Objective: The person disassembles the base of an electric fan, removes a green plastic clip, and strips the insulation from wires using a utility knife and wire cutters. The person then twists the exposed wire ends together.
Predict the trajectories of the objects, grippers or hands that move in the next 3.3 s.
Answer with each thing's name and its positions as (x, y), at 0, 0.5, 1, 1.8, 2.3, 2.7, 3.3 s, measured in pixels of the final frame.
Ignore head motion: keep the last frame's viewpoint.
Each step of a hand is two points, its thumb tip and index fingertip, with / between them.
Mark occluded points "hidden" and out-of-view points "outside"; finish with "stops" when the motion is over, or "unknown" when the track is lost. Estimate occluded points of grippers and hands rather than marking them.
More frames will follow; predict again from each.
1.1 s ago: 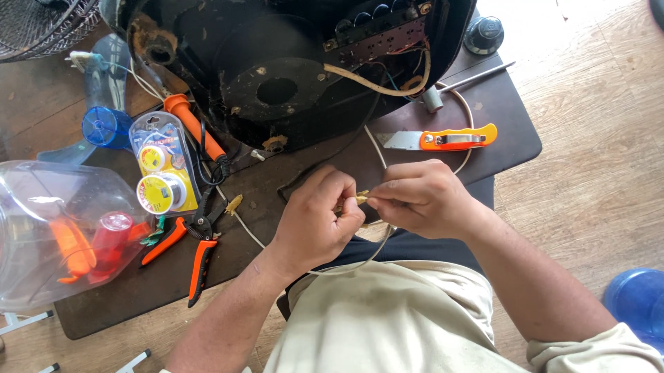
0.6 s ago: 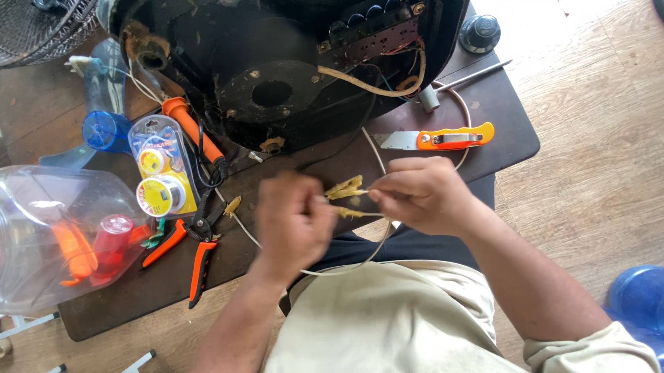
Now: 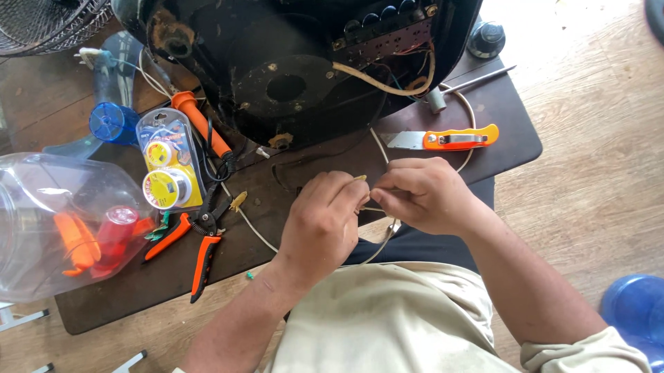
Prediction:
orange utility knife: (441, 139) (441, 139) (441, 139) (441, 139) (441, 139) (423, 143) (390, 192)
left hand: (356, 200)/(364, 188) (344, 202)/(341, 180) (347, 197)/(350, 185) (342, 197)/(345, 191) (339, 199)/(337, 190) (330, 200)/(343, 189) (346, 197)/(345, 187)
right hand: (376, 197)/(382, 193) (373, 191)/(377, 187) (366, 198)/(361, 187) (372, 205)/(369, 196) (384, 195)/(382, 183) (424, 159)/(412, 140) (387, 201)/(384, 183)

